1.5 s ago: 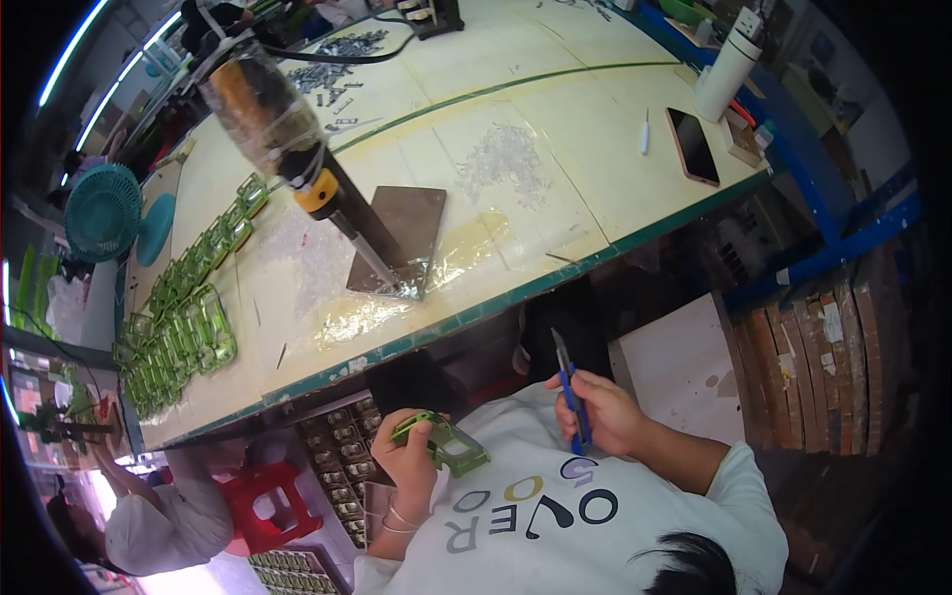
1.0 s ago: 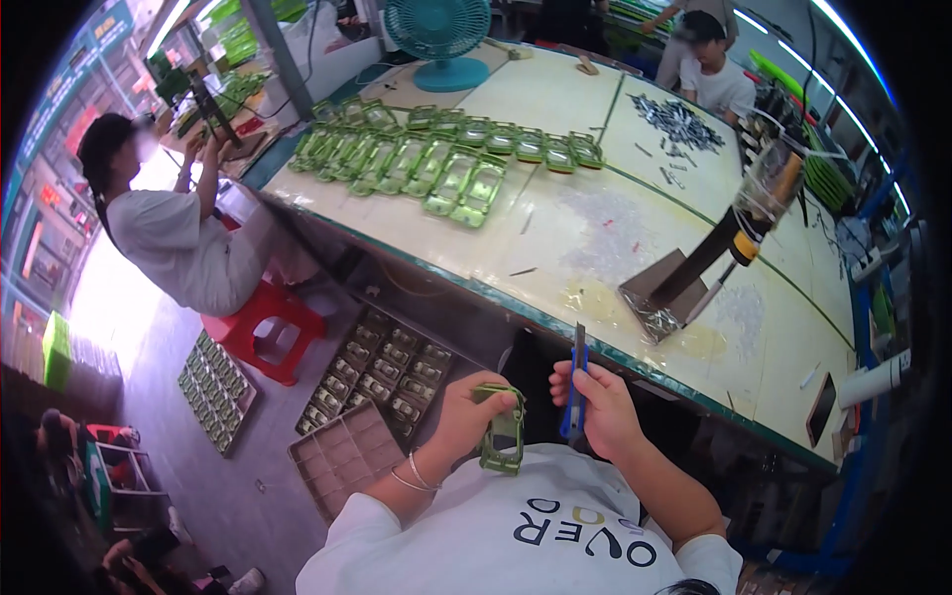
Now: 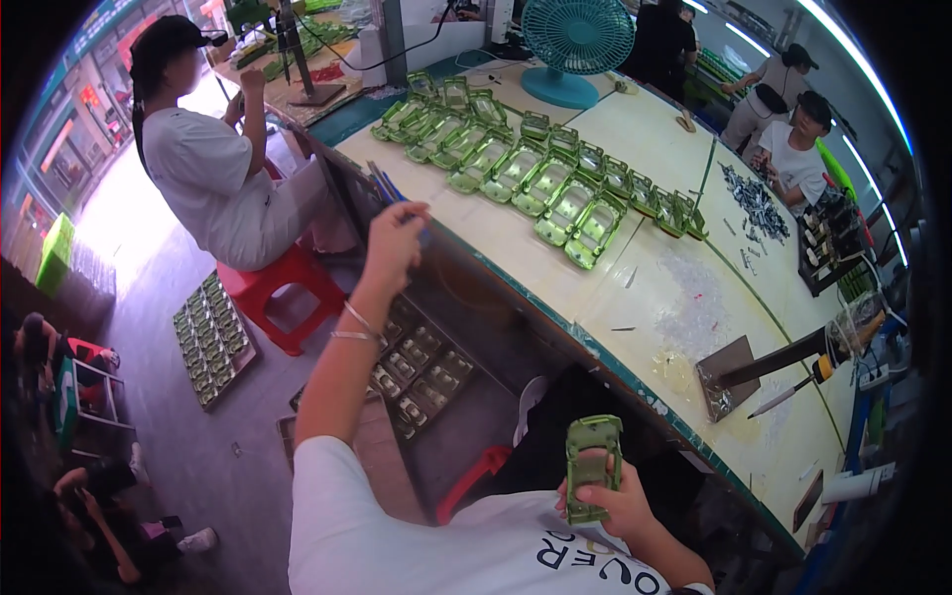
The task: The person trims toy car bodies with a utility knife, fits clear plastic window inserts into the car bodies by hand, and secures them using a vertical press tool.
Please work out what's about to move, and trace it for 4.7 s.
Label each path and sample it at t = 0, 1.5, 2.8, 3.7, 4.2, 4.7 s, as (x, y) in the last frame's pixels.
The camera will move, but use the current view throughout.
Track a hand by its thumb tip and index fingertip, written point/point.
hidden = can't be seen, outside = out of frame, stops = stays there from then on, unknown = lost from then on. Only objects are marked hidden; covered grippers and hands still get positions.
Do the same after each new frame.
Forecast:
green toy car body: (592, 467) (724, 494) (784, 456) (792, 452) (808, 426) (846, 345)
left hand: (420, 218)/(425, 208) (647, 493)/(658, 422) (713, 491)/(711, 407) (706, 495)/(702, 418) (595, 347)/(596, 322) (565, 270)/(572, 261)
right hand: (580, 493)/(576, 461) (593, 510)/(652, 456) (736, 437)/(717, 425) (734, 449)/(715, 435) (800, 423)/(816, 411) (777, 428)/(786, 416)

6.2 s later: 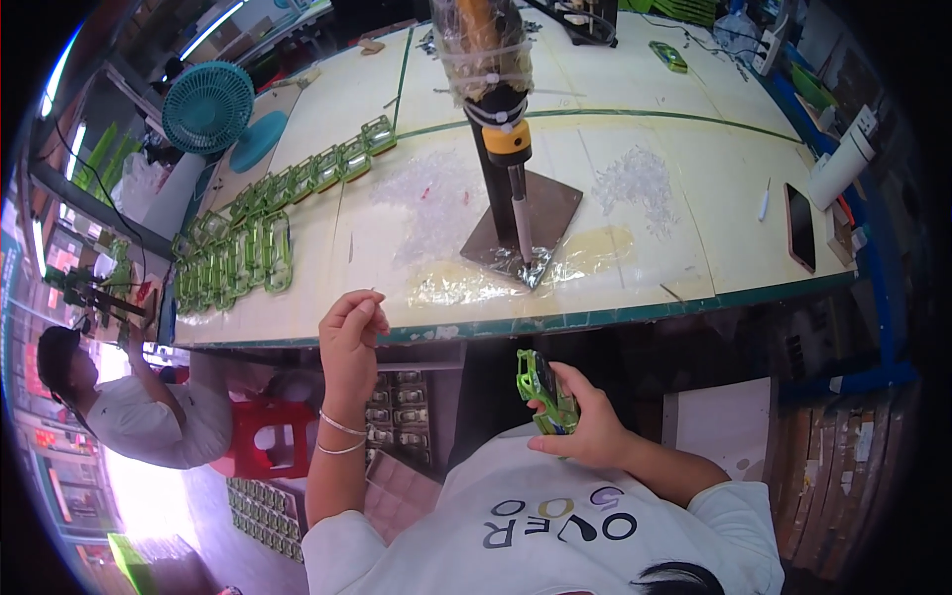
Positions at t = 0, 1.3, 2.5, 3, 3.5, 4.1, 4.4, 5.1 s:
green toy car body: (544, 393) (548, 387) (546, 397) (571, 398) (570, 418) (564, 409) (557, 386) (563, 355)
left hand: (369, 301)/(378, 294) (517, 422)/(525, 383) (493, 384)/(519, 376) (537, 385)/(561, 384) (546, 405)/(565, 406) (541, 401)/(557, 395) (535, 406)/(540, 377) (555, 406)/(525, 301)
right hand: (533, 447)/(543, 371) (547, 419)/(552, 348) (659, 245)/(664, 242) (604, 377)/(606, 383) (597, 393)/(596, 398) (581, 404)/(580, 365) (535, 429)/(540, 390) (579, 331)/(556, 292)

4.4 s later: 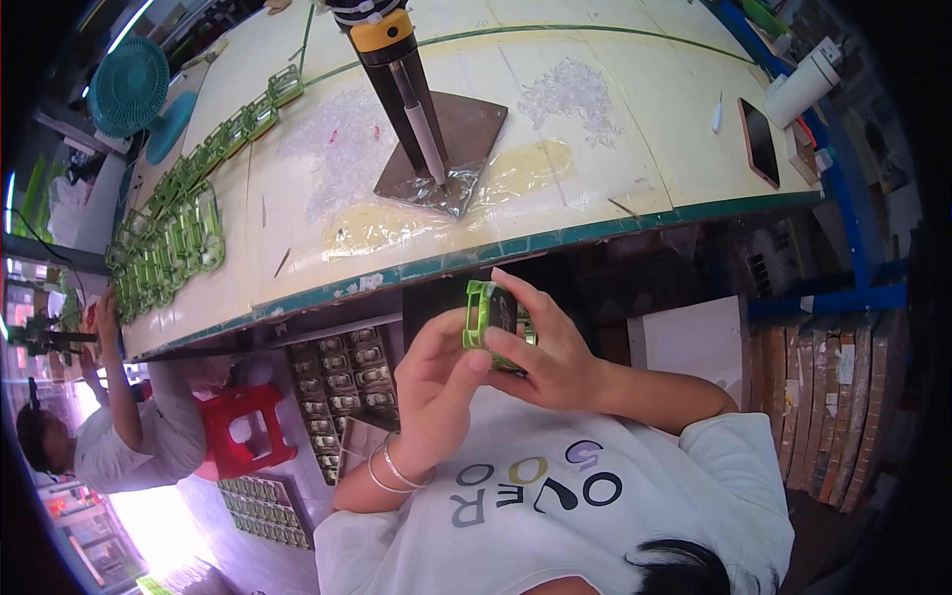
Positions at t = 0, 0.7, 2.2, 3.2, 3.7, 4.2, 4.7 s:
green toy car body: (497, 324) (493, 270) (465, 220) (457, 222) (460, 199) (455, 184) (528, 240)
left hand: (476, 351)/(478, 315) (499, 348)/(453, 232) (480, 279)/(455, 205) (497, 273)/(445, 203) (527, 340)/(418, 212) (529, 359)/(417, 212) (486, 345)/(432, 253)
right hand: (485, 375)/(478, 331) (516, 256)/(486, 217) (558, 190)/(455, 211) (522, 205)/(463, 207) (528, 180)/(469, 192) (527, 168)/(470, 187) (574, 203)/(515, 229)

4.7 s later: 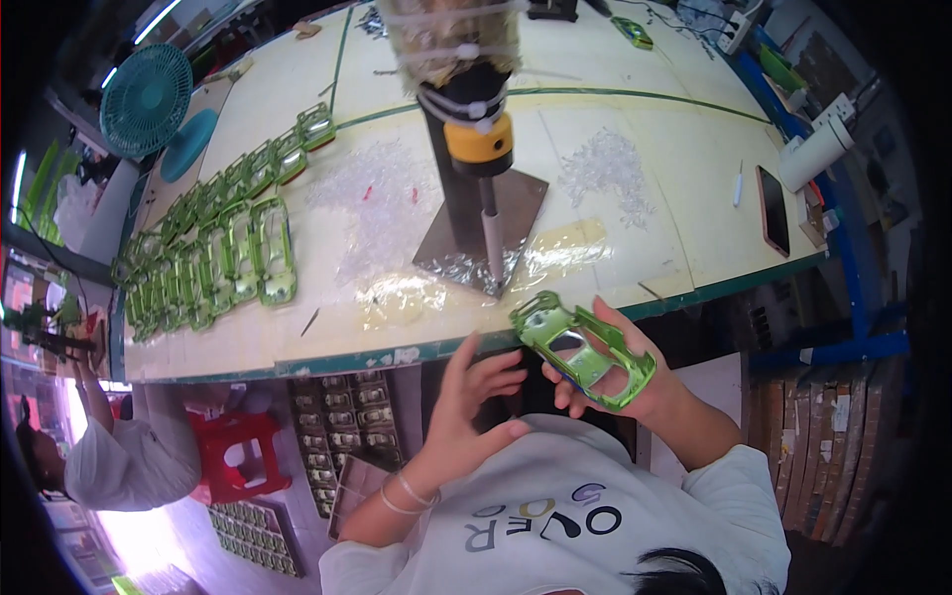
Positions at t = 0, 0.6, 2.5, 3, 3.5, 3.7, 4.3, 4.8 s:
green toy car body: (583, 351) (649, 85) (638, 55) stops
green toy car body: (272, 253) (275, 253) (557, 421) (558, 416) (568, 401) (568, 404) (574, 407) (543, 404)
left hand: (519, 424)/(470, 332) (286, 321)/(284, 308) (360, 257)/(358, 249) (386, 281)/(385, 280) (421, 369)/(419, 340) (494, 436)/(495, 405) (518, 437)/(537, 407) (472, 408)/(479, 375)
right hand: (607, 289)/(552, 312) (658, 111)/(670, 85) (546, 459)/(554, 379) (547, 454)/(555, 374) (554, 438)/(568, 353) (557, 436)/(568, 356) (567, 427)/(571, 363) (533, 433)/(541, 374)

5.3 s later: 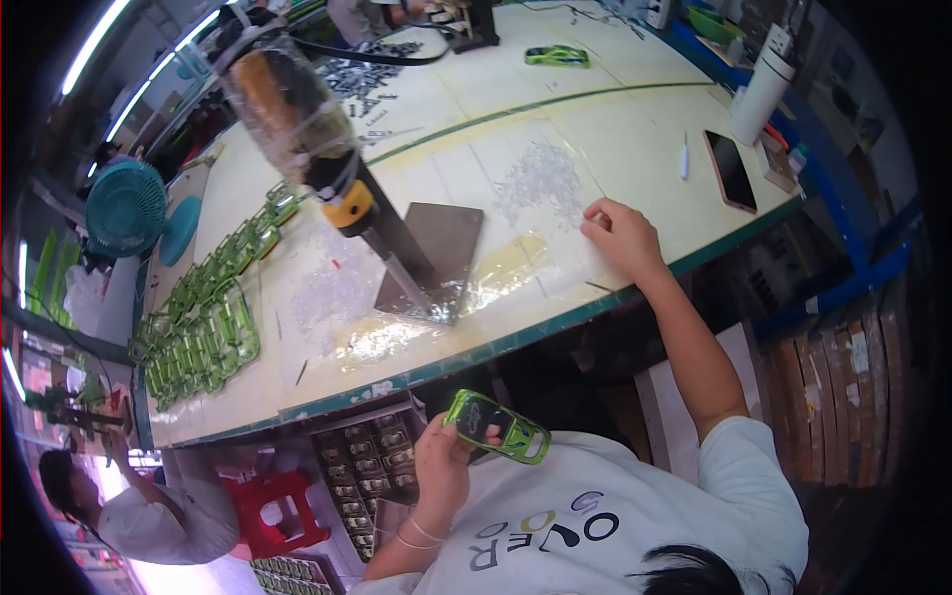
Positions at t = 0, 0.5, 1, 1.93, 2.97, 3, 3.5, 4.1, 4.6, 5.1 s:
green toy car body: (497, 427) (495, 427) (490, 421) (504, 424) (498, 425) (497, 426) (508, 435) (482, 361) (489, 363) (500, 352)
left hand: (450, 425)/(471, 410) (452, 423)/(475, 409) (455, 423)/(474, 403) (490, 438)/(503, 418) (490, 447)/(460, 387) (484, 446)/(460, 386) (476, 450)/(477, 379) (469, 399)/(431, 310) (461, 400)/(431, 309) (493, 394)/(444, 308)
right hand: (587, 224)/(591, 218) (603, 219)/(597, 213) (589, 287)/(578, 278) (525, 409)/(525, 400) (495, 463)/(481, 440) (496, 464)/(482, 443) (517, 453)/(492, 383) (491, 298)/(442, 318) (508, 293)/(434, 326) (519, 287)/(467, 303)

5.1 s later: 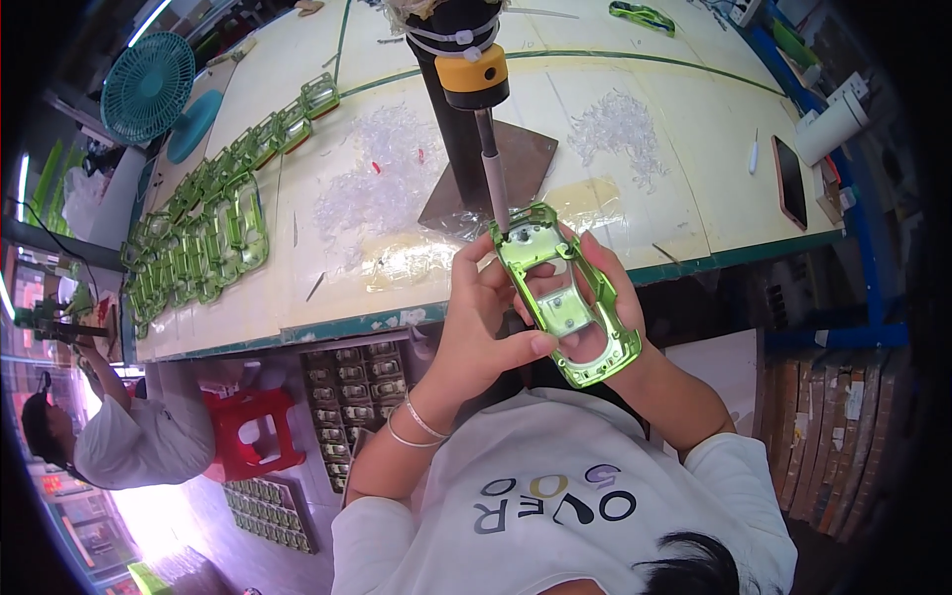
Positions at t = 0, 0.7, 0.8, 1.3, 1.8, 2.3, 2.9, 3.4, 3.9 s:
green toy car body: (565, 296) (568, 281) (570, 281) (566, 286) (707, 123) (656, 49) stops
green toy car body: (250, 225) (250, 225) (250, 225) (250, 225) (250, 225) (248, 225) (469, 389) (540, 385) (560, 408)
left hand: (558, 343)/(504, 234) (555, 392)/(469, 258) (556, 396)/(469, 260) (550, 390)/(472, 264) (294, 283)/(270, 256) (257, 267)/(252, 258) (394, 332)/(402, 340) (328, 245)/(325, 249) (319, 235)/(318, 230)
right hand: (597, 229)/(536, 233) (571, 215)/(518, 249) (570, 213)/(517, 248) (568, 225)/(514, 263) (696, 130)/(705, 98) (668, 126)/(674, 93) (485, 425)/(461, 353) (526, 429)/(537, 345) (542, 450)/(556, 369)

